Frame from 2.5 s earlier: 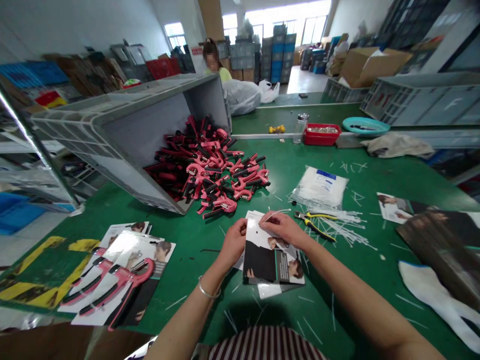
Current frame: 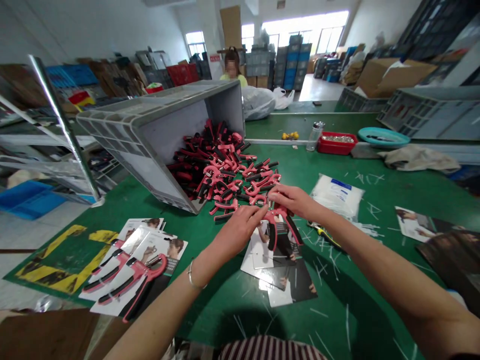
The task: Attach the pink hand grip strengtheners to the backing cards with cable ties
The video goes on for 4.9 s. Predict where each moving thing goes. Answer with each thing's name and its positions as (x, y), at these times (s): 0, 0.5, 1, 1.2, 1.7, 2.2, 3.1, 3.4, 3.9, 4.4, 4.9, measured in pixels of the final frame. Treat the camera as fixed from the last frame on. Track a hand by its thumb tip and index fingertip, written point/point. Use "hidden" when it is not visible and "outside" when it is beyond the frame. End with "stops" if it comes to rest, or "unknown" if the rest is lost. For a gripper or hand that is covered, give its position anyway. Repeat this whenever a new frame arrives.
pink hand grip strengthener: (281, 220) (271, 225) (272, 239) (271, 238) (273, 239) (273, 239) (270, 239) (270, 237) (274, 234) (270, 238) (270, 236)
left hand: (258, 223)/(271, 207) (256, 227)/(260, 220) (268, 224)/(271, 223) (270, 229)/(273, 230) (271, 230)/(273, 229) (272, 230)/(272, 231) (264, 258)/(261, 257) (256, 256)/(260, 257) (265, 253)/(266, 251) (265, 254)/(266, 253) (266, 256)/(269, 256)
right hand: (270, 196)/(269, 200) (273, 232)/(272, 223) (273, 241)/(269, 239) (272, 235)/(271, 237) (272, 237)/(271, 240) (274, 232)/(273, 235) (277, 260)/(276, 262) (271, 254)/(271, 258) (267, 251)/(268, 250) (272, 254)/(275, 257) (269, 256)/(271, 258)

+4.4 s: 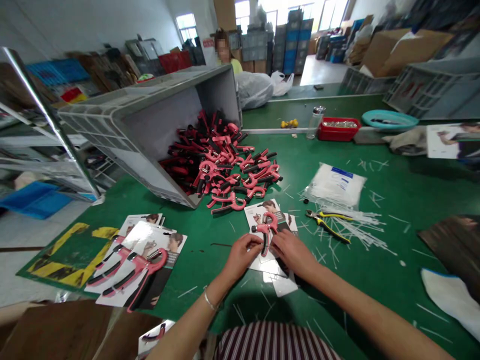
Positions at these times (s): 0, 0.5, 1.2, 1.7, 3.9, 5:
printed backing card: (271, 241) (271, 241) (271, 240) (274, 229) (250, 208) (163, 263)
pink hand grip strengthener: (268, 230) (268, 228) (269, 227) (277, 226) (256, 208) (159, 258)
yellow and black cutting pliers: (328, 222) (328, 222) (328, 222) (328, 222) (288, 233) (340, 204)
left hand: (263, 245)/(264, 244) (264, 247)/(267, 247) (265, 240)/(264, 232) (262, 241)/(259, 240) (253, 218)/(249, 211) (175, 243)/(175, 235)
right hand: (271, 245)/(273, 248) (267, 247)/(270, 250) (270, 244)/(270, 244) (298, 237)/(297, 229) (292, 241)/(284, 219) (329, 214)/(329, 217)

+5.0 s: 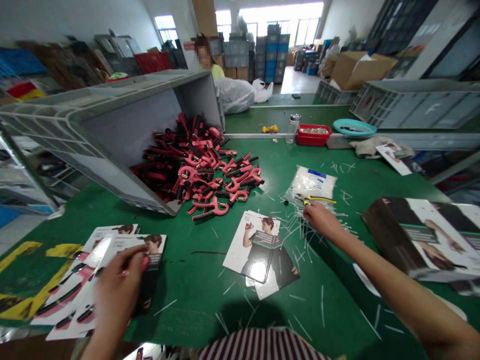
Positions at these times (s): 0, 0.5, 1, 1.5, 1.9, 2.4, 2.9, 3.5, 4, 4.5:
printed backing card: (131, 280) (143, 279) stops
pink hand grip strengthener: (127, 275) (137, 282) stops
printed backing card: (253, 246) (260, 242) (259, 244) (259, 243) (259, 243) (262, 239) (248, 243) (254, 250) (250, 255) (251, 254)
white cable tie: hidden (302, 211) (276, 229) (261, 238) (264, 239) (266, 237) (256, 238) hidden hidden hidden
left hand: (147, 255)/(148, 247) (243, 251)/(236, 249) (273, 232)/(274, 232) (256, 242)/(256, 246) (240, 245)/(243, 244) (256, 241)/(253, 229) (244, 246)/(244, 244) (246, 246)/(247, 240) (244, 260)/(249, 247) (245, 255)/(249, 256)
right hand: (305, 214)/(306, 217) (303, 210)/(303, 213) (277, 230)/(279, 233) (272, 236)/(269, 235) (269, 234)/(269, 238) (274, 231)/(272, 235) (260, 237)/(257, 237) (255, 243)/(253, 244) (256, 248)/(252, 247) (256, 247)/(253, 247)

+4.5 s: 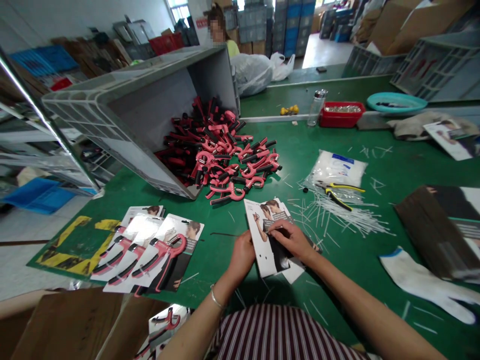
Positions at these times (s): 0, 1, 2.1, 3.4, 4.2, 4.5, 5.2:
printed backing card: (268, 238) (264, 226) (285, 232) (283, 250) (282, 260) (277, 258) (279, 238)
left hand: (261, 239)/(266, 240) (258, 229)/(259, 214) (266, 210)/(267, 212) (261, 236)/(268, 237) (259, 251)/(257, 230) (256, 235)/(255, 229) (259, 244)/(254, 235)
right hand: (274, 232)/(270, 232) (303, 227)/(301, 226) (294, 205)/(291, 204) (268, 223)/(269, 224) (265, 249)/(262, 234) (261, 244)/(260, 246) (260, 187)/(258, 183)

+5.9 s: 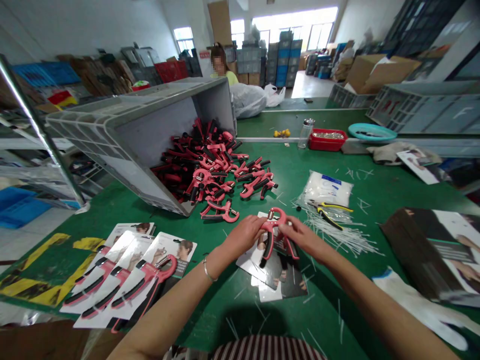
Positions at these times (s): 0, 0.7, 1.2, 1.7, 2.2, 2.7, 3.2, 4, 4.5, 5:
printed backing card: (265, 251) (270, 253) (280, 257) stops
pink hand grip strengthener: (276, 231) (270, 245) (272, 244) (273, 245) (274, 246) (274, 245) (274, 239) (268, 243) (268, 244) (268, 239)
left hand: (267, 231)/(272, 222) (259, 243)/(264, 234) (268, 230)/(273, 229) (273, 239)/(276, 240) (272, 239)/(275, 238) (272, 241)/(275, 241) (279, 255)/(281, 259) (258, 262)/(260, 265) (263, 259)/(264, 258) (263, 247)/(263, 245)
right hand: (279, 224)/(275, 217) (281, 262)/(281, 237) (276, 254)/(276, 256) (278, 245)/(277, 247) (277, 246)/(275, 247) (275, 241)/(274, 243) (276, 238)/(274, 230) (272, 262)/(269, 265) (269, 258)/(269, 262) (269, 246)/(268, 249)

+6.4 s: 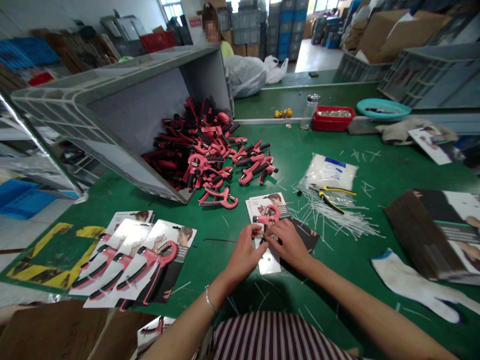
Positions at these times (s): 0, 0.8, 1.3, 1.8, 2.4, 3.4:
printed backing card: (280, 243) (275, 232) (280, 234) (281, 236) (279, 240) (277, 232)
pink hand grip strengthener: (269, 223) (271, 227) (278, 228) (278, 228) (278, 233) (269, 222)
yellow and black cutting pliers: (330, 195) (331, 192) (334, 189) (358, 183) (349, 202) (301, 227)
left hand: (266, 242)/(263, 230) (264, 228)/(266, 234) (276, 235)/(272, 232) (275, 235)/(272, 233) (271, 234)/(270, 227) (264, 222)/(257, 215)
right hand: (267, 236)/(267, 238) (327, 201)/(337, 186) (336, 195)/(336, 191) (359, 188)/(348, 180) (367, 205)/(332, 186) (316, 224)/(288, 216)

